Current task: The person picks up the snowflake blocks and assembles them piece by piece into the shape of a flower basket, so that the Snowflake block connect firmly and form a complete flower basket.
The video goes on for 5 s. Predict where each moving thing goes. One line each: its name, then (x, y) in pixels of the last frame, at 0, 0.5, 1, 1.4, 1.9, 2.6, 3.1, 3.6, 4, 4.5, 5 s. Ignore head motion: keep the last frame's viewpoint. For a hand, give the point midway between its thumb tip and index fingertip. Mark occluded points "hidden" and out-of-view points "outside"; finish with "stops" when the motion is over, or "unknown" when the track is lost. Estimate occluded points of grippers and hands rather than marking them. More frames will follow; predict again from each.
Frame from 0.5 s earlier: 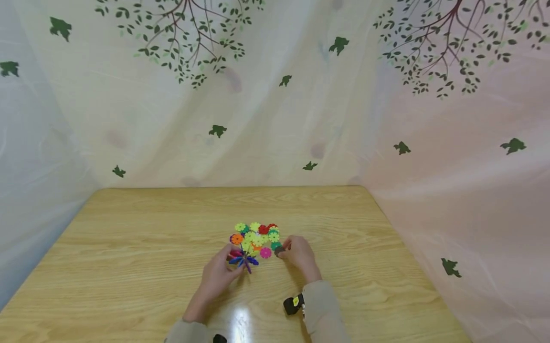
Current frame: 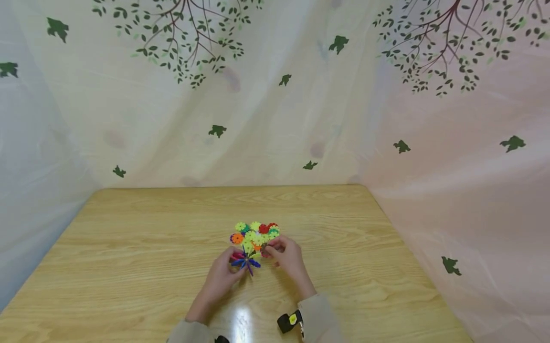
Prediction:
brown snowflake block: (266, 248) (263, 249) (260, 250) (259, 251) (258, 251) (257, 252) (257, 253) (262, 259) stops

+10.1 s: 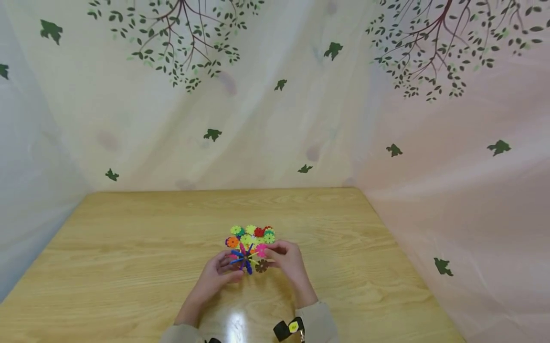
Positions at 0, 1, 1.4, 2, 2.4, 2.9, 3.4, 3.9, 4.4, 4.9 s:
left hand: (240, 261) (244, 265) (245, 267) (248, 269) (249, 272) (244, 265) (241, 263) (243, 264) (242, 263) (237, 257)
right hand: (265, 247) (264, 248) (260, 252) (259, 256) (260, 259) (259, 260) (258, 260) (259, 262) (259, 261) (255, 252)

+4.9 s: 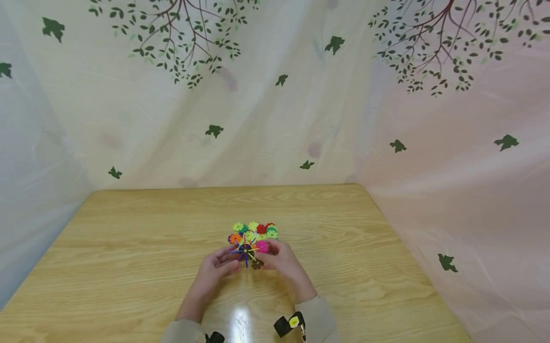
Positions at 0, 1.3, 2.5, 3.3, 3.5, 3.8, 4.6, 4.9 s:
blue and purple snowflake block assembly: (246, 252) (232, 250) (229, 252) (229, 253) stops
brown snowflake block: (257, 264) (238, 265) (221, 270) (225, 273) (226, 273) (228, 273) (231, 275) (232, 276)
pink snowflake block: (262, 247) (248, 257) (232, 266) (238, 268) (239, 267) (241, 266) stops
yellow snowflake block: (272, 234) (261, 240) (258, 251) (247, 257) stops
left hand: (239, 253) (227, 248) (226, 247) (229, 248) stops

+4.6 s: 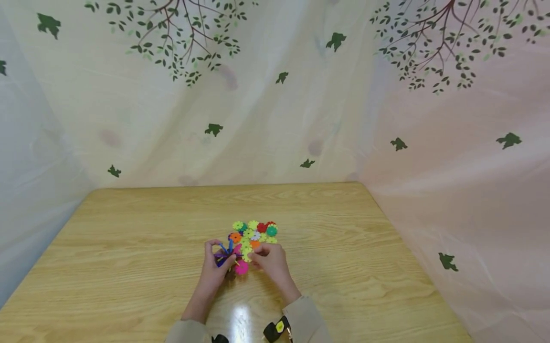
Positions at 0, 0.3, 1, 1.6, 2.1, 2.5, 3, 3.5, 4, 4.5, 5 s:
pink snowflake block: (242, 268) (243, 269) (234, 265) (233, 269) (233, 269) (234, 271) (235, 274) (235, 276) (235, 276) (235, 274) (236, 270)
yellow snowflake block: (247, 255) (246, 258) (241, 254) (242, 258) (242, 258) (242, 260) (244, 263) (244, 265) (244, 266) (245, 263) (244, 259)
yellow snowflake block: (272, 240) (272, 240) (271, 241) (260, 244) (244, 244) (244, 245) (244, 248) (244, 249) (243, 250) (244, 249) (244, 245)
left hand: (229, 249) (230, 249) (224, 246) (229, 251) (231, 251) (233, 251) (234, 255) (234, 258) (235, 258) (235, 256) (234, 253)
right hand: (251, 255) (249, 256) (273, 242) (263, 241) (248, 244) (248, 246) (248, 249) (248, 251) (249, 251) (248, 250) (247, 246)

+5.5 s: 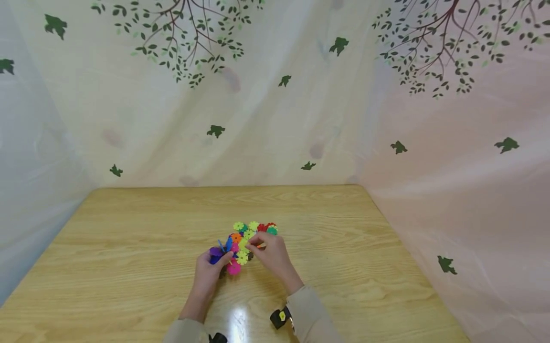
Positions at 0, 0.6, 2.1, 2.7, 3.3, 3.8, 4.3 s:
yellow snowflake block: (242, 258) (244, 260) (239, 256) (240, 263) (244, 270) stops
yellow snowflake block: (243, 245) (244, 245) (238, 245) (244, 252) (249, 260) stops
yellow snowflake block: hidden (249, 235) (247, 246) (250, 249) (249, 244) stops

